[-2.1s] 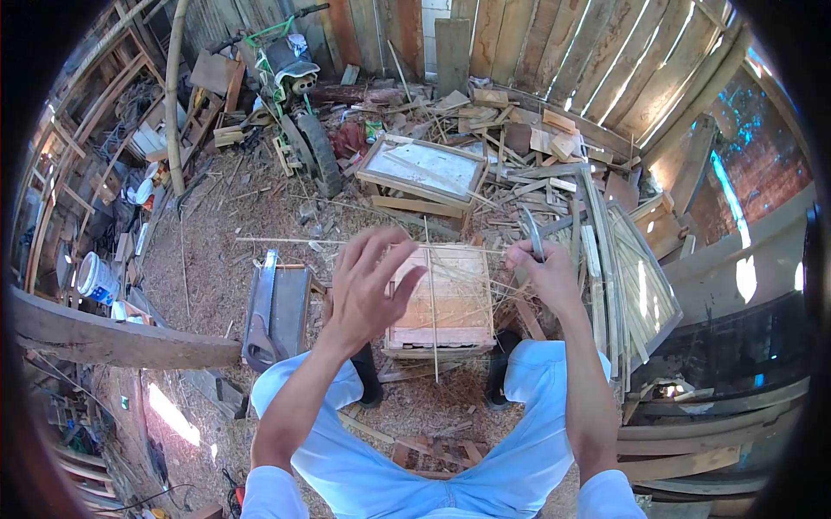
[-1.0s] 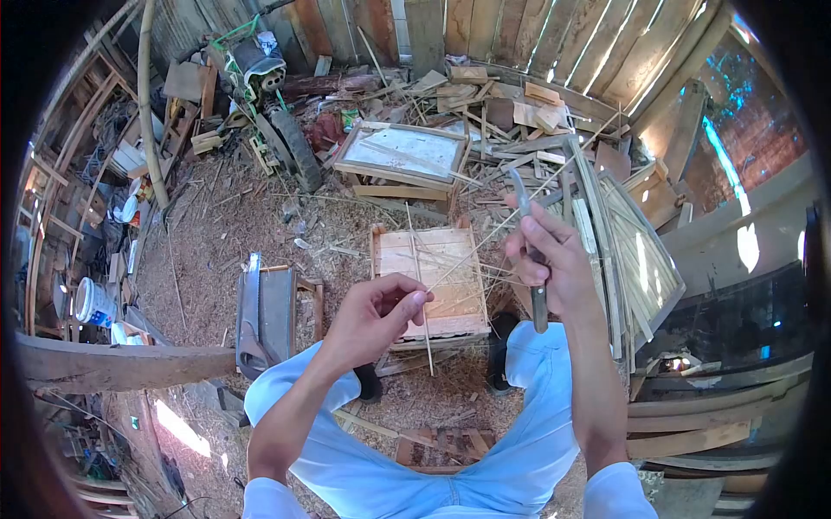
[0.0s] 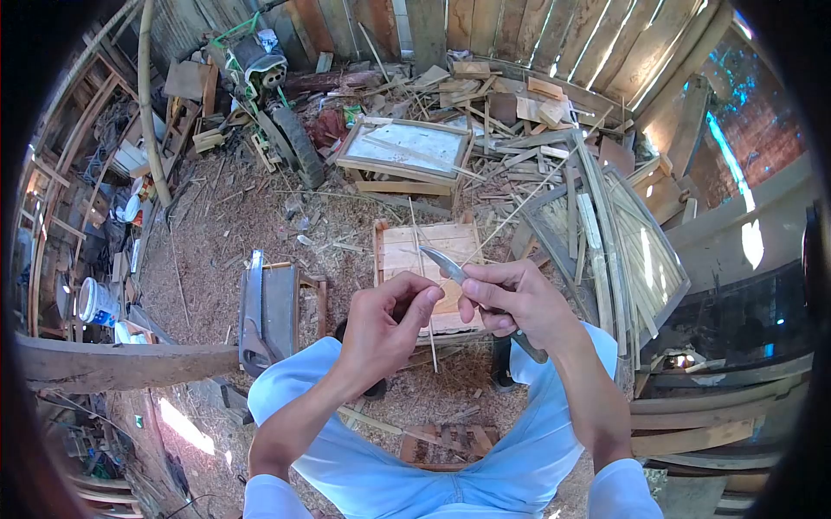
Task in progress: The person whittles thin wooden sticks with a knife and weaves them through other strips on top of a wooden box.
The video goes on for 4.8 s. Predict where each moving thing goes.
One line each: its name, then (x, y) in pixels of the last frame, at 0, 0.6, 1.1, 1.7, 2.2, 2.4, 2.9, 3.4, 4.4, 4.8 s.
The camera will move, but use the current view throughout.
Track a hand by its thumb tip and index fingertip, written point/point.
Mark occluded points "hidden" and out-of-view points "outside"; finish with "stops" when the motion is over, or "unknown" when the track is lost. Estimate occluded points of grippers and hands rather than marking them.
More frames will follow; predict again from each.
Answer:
knife with dark handle: (480, 298) (489, 294) (495, 288) (526, 262) (512, 269) (502, 274) (547, 248) (567, 235) (519, 241) (518, 240)
thin wooden stick: (517, 214) (524, 201) (521, 199) (485, 232) (472, 233) (470, 240) (440, 244) (376, 188) (342, 223) (347, 246)
left hand: (435, 290)/(435, 295) (433, 288)/(436, 299) (432, 288)/(435, 301) (413, 275)/(416, 284) (430, 267)/(428, 261) (427, 270)/(427, 264) (404, 269)/(406, 263) (365, 227)/(367, 221) (258, 215)/(261, 214) (289, 227)/(269, 205)
right hand: (471, 283)/(450, 276) (479, 278)/(454, 270) (493, 263)/(470, 252) (519, 233)/(499, 217) (506, 236)/(487, 219) (491, 245)/(472, 230) (544, 217)/(527, 203) (570, 199)/(558, 184) (503, 238)/(503, 233) (503, 238)/(501, 230)

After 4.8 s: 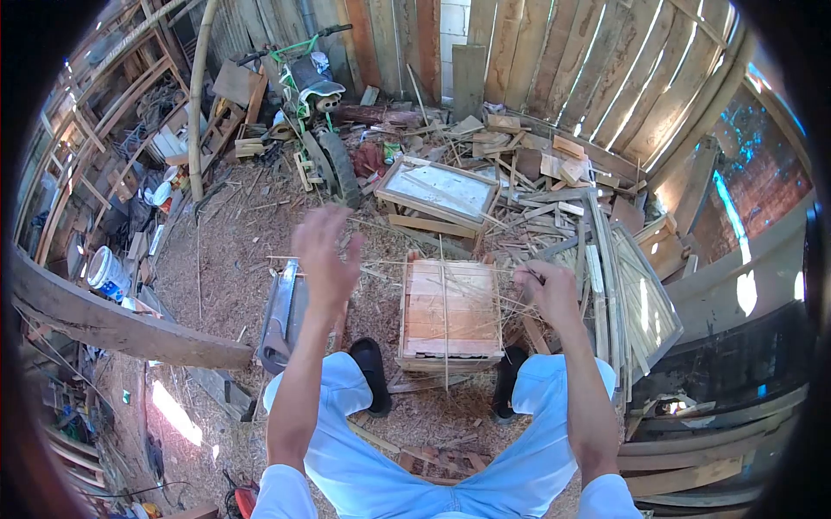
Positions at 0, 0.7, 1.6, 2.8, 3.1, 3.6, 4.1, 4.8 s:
knife with dark handle: (535, 274) (499, 288) (496, 293) (487, 284) (474, 305) (484, 307) (486, 271) (490, 213)
thin wooden stick: (396, 262) (447, 255) (461, 278) (406, 227) (399, 232) (378, 261) (434, 230) (451, 193)
left hand: (354, 237)/(342, 215) (436, 269)/(434, 265) (459, 284)/(457, 283) (413, 237)/(421, 236) (404, 233)/(406, 227) (303, 212)/(309, 208) (452, 246)/(448, 240) (460, 206)/(464, 198)
right hand: (523, 271)/(523, 265) (498, 272)/(485, 264) (490, 277)/(476, 269) (475, 283)/(475, 282) (459, 314)/(459, 310) (476, 319)/(478, 311) (474, 276)/(476, 274) (493, 210)/(492, 213)

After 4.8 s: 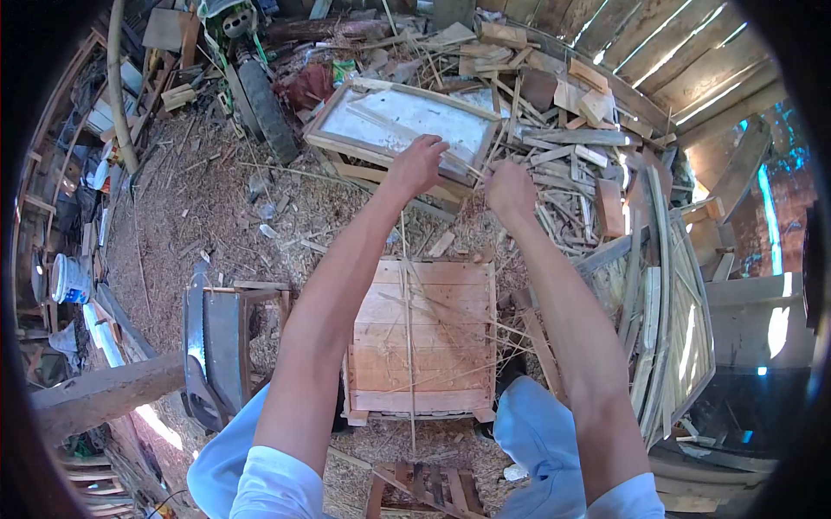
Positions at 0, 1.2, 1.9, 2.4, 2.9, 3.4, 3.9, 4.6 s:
knife with dark handle: (490, 173) outside (494, 441) (546, 515) outside outside outside (444, 484)
thin wooden stick: (409, 324) hidden (410, 398) (458, 484) (461, 490) (465, 492) (481, 484) (410, 433)
right hand: (495, 170)/(492, 172) outside (494, 439)/(475, 401) outside/(492, 491) outside outside outside (453, 499)/(427, 473)

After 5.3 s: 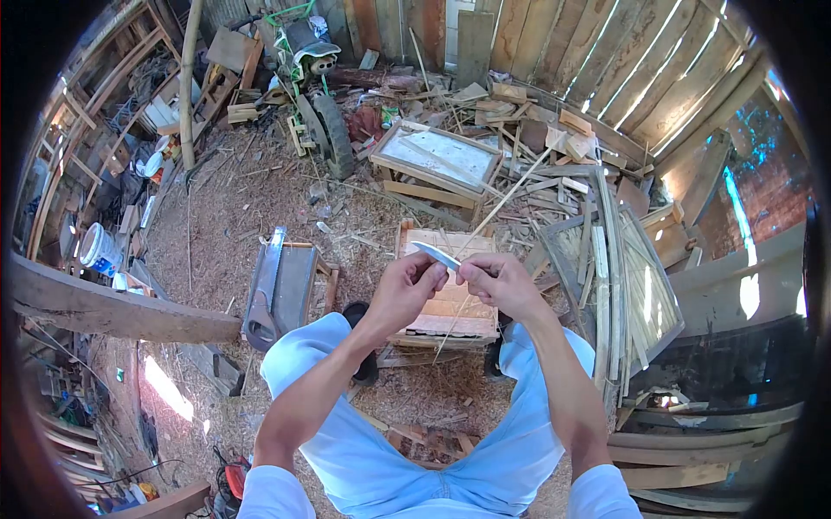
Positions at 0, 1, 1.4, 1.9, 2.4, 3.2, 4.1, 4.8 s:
knife with dark handle: (461, 269) (466, 245) (474, 263) (535, 228) (571, 232) (475, 270) (488, 252) (476, 268)
thin wooden stick: (460, 253) (458, 229) (473, 242) (467, 244) (440, 239) (470, 251) (462, 240) (470, 250)
left hand: (445, 264)/(450, 268) (438, 247)/(445, 250) (449, 258)/(450, 265) (418, 267)/(421, 273) (402, 260)/(408, 266) (449, 266)/(449, 264) (431, 264)/(432, 266) (452, 262)/(453, 280)
right hand: (463, 265)/(461, 281) (471, 250)/(463, 260) (474, 256)/(471, 275) (533, 216)/(529, 235) (577, 210)/(568, 223) (470, 269)/(471, 283) (490, 252)/(484, 267) (475, 260)/(475, 279)

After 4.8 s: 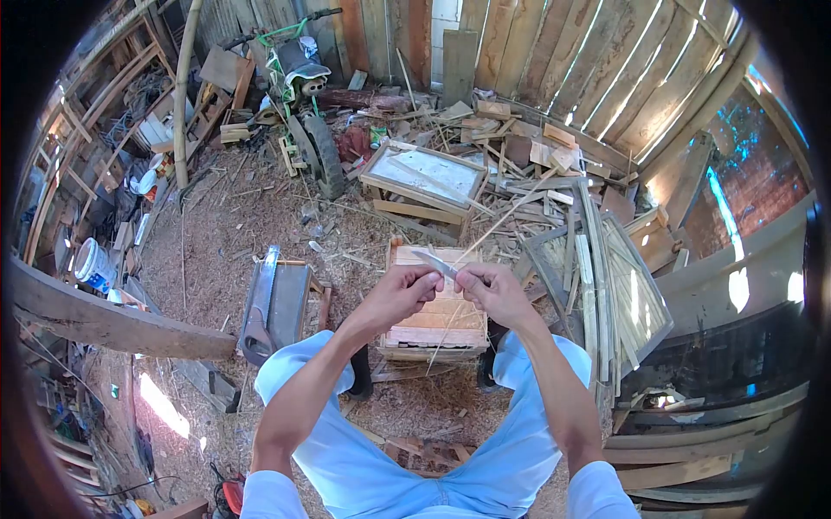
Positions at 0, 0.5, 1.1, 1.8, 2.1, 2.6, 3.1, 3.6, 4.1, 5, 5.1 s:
knife with dark handle: (462, 278) (528, 243) (464, 280) (466, 284) (458, 280) (508, 246) (452, 277) (515, 249) (464, 285) (482, 278) (469, 281)
left hand: (439, 272)/(440, 289) (421, 277)/(428, 292) (435, 276)/(437, 294) (419, 273)/(422, 281) (429, 274)/(424, 284) (416, 281)/(410, 294) (434, 280)/(437, 281) (416, 288)/(416, 287) (430, 282)/(427, 290) (433, 282)/(437, 279) (436, 281)/(439, 278)
right hand: (460, 270)/(461, 288) (536, 228)/(525, 244) (464, 272)/(464, 290) (463, 276)/(458, 289) (456, 270)/(452, 288) (506, 234)/(500, 252) (455, 272)/(448, 287) (516, 244)/(506, 260) (462, 279)/(460, 296) (480, 261)/(465, 260) (468, 270)/(452, 272)

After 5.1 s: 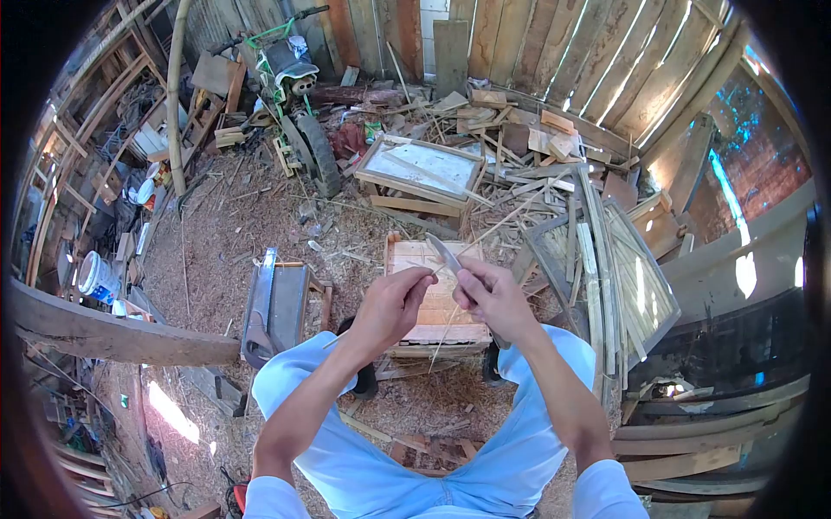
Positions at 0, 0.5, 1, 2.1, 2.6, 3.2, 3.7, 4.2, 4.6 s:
knife with dark handle: (464, 278) (460, 283) (509, 264) (531, 258) (539, 254) (487, 267) (533, 257) (532, 257) (515, 263)
thin wooden stick: (441, 267) (439, 280) (433, 275) (439, 273) (418, 255) (442, 271) (434, 277) (424, 268) (413, 278)
left hand: (430, 280)/(432, 276) (422, 296)/(430, 281) (407, 295)/(416, 285) (403, 294)/(411, 284) (393, 273)/(394, 269) (415, 286)/(422, 279) (403, 292)/(408, 287) (392, 284)/(400, 276) (410, 286)/(413, 281)
right hand: (462, 267)/(446, 269) (458, 276)/(442, 277) (507, 246)/(493, 243) (530, 232)/(516, 231) (541, 228)/(530, 220) (488, 253)/(471, 246) (528, 232)/(513, 229) (525, 234)/(510, 228) (510, 238)/(497, 232)

